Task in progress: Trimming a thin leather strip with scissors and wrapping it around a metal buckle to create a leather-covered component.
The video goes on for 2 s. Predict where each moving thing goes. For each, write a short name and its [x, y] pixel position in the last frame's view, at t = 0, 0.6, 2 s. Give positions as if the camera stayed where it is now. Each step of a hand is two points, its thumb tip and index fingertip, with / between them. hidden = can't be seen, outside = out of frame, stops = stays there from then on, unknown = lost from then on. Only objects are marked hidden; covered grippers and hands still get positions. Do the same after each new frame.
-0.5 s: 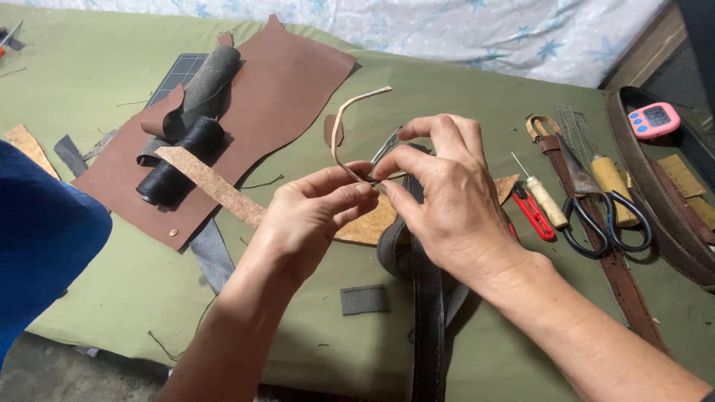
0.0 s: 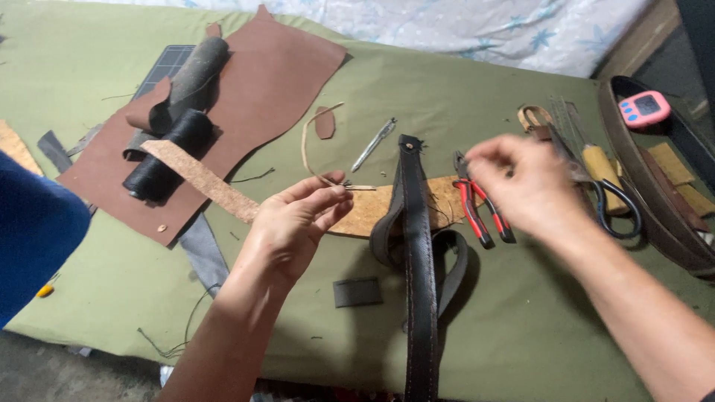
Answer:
thin tan leather strip with small metal buckle: [308, 168] [295, 178] [308, 206]
black stitched leather strap: [418, 255] [418, 255] [436, 265]
left hand: [343, 189]/[343, 179] [338, 202]/[330, 189] [343, 223]/[337, 213]
right hand: [470, 167]/[464, 162] [429, 246]/[446, 249] [432, 210]/[434, 197]

